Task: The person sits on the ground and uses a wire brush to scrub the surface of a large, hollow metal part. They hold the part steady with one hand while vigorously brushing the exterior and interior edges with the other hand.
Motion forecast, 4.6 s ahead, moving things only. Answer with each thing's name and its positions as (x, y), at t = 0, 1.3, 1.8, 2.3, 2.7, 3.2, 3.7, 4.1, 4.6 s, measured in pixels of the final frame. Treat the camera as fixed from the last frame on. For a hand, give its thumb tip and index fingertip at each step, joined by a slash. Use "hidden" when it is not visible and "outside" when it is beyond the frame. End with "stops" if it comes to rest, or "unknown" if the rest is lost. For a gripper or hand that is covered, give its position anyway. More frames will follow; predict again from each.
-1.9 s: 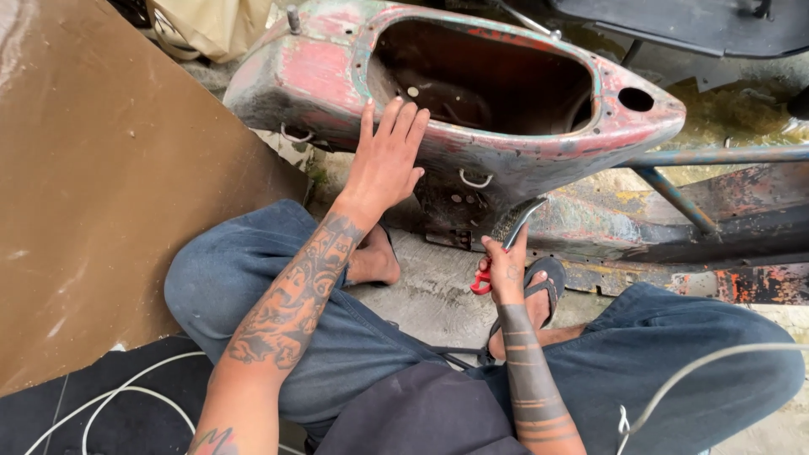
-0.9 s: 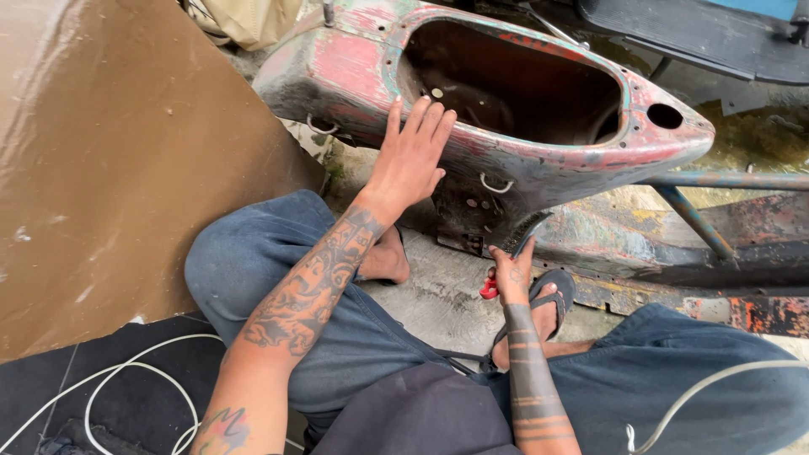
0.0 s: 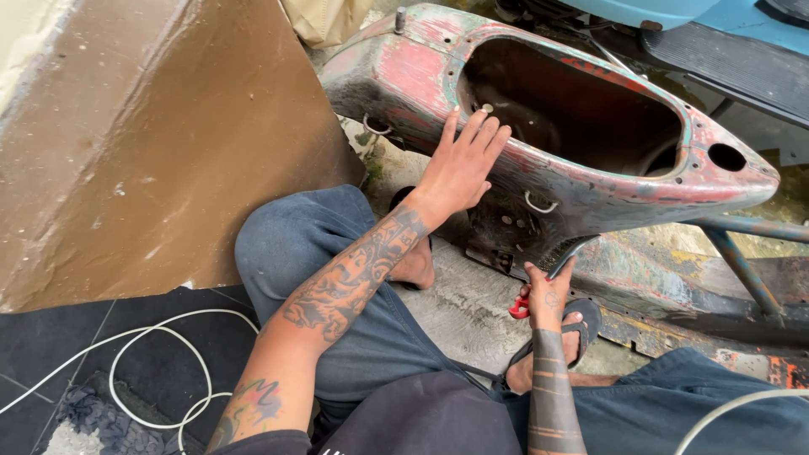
left hand: (484, 189)/(503, 131) (486, 186)/(509, 130) (477, 197)/(477, 138) (418, 262)/(405, 247) (416, 255)/(405, 246) (410, 243)/(398, 236) (428, 252)/(410, 239) stops

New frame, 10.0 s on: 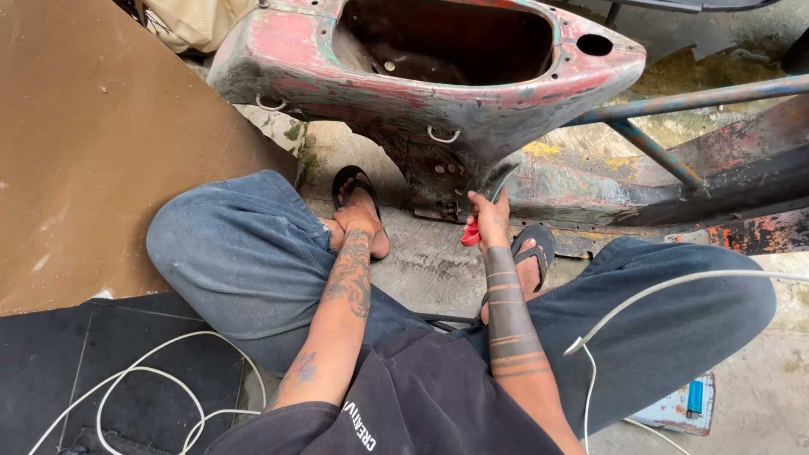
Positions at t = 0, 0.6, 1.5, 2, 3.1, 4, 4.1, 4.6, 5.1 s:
wire brush with red handle: (490, 203) (489, 202) (487, 207) (488, 209) (490, 211) (657, 83) (666, 72) (644, 68) (678, 63)
left hand: (375, 223)/(355, 208) (380, 220)/(357, 207) (355, 218)/(352, 220) (360, 214)/(357, 215) (378, 225)/(358, 203) (380, 94)/(372, 52) (394, 82)/(390, 36) (409, 115)/(393, 91) (401, 119)/(379, 103)
right hand: (471, 193)/(502, 189) (467, 194)/(504, 181) (466, 203)/(498, 193) (467, 201)/(500, 191) (467, 204)/(496, 191) (651, 81)/(645, 90) (656, 71)/(654, 90) (621, 68)/(627, 76) (656, 62)/(667, 70)

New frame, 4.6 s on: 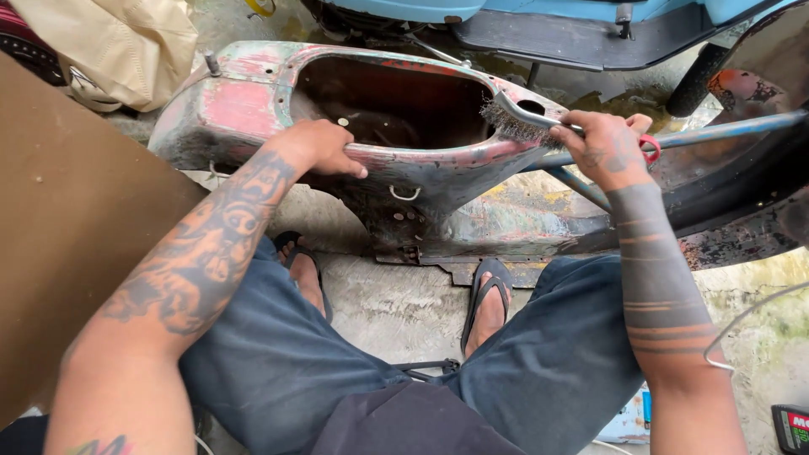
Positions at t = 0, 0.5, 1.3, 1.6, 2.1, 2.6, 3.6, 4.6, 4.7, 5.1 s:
wire brush with red handle: (569, 128) (595, 124) (605, 130) (576, 109) (550, 98) (551, 101) (558, 101) (550, 101) (542, 102) (533, 95)
left hand: (365, 173)/(347, 150) (357, 177)/(333, 162) (343, 187)/(342, 138) stops
right hand: (551, 128)/(556, 134) (578, 123)/(587, 128) (583, 127)/(596, 133) (551, 106)/(567, 115) (528, 99)/(546, 100) (526, 101)/(544, 105) (528, 98)/(551, 106) (524, 101)/(541, 103) (517, 102)/(535, 105) (511, 94)/(530, 100)

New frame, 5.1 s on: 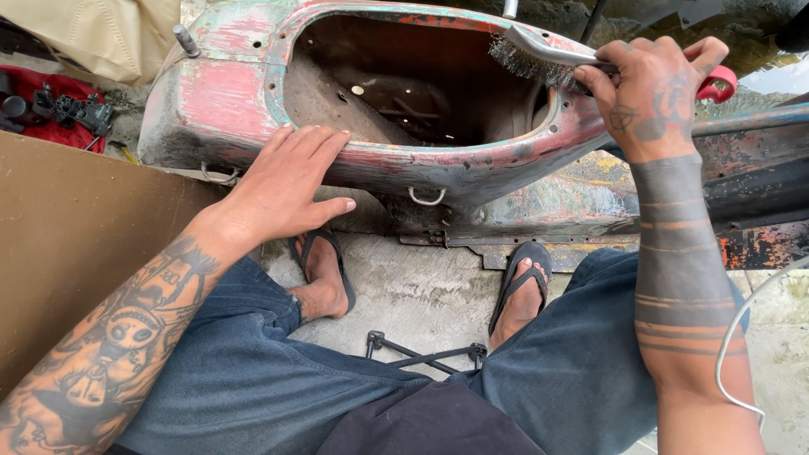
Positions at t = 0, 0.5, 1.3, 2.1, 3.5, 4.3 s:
wire brush with red handle: (607, 67) (606, 66) (557, 90) (563, 87) (581, 88) (612, 66)
left hand: (350, 205)/(347, 138) (350, 206)/(347, 139) (443, 242)/(458, 198) (574, 300)/(608, 242) (605, 306)/(625, 240) (419, 190)/(411, 139)
right hand: (575, 65)/(601, 73) (574, 65)/(598, 67) (526, 93)/(547, 93) (536, 85)/(558, 95) (550, 85)/(570, 88) (581, 60)/(607, 79)

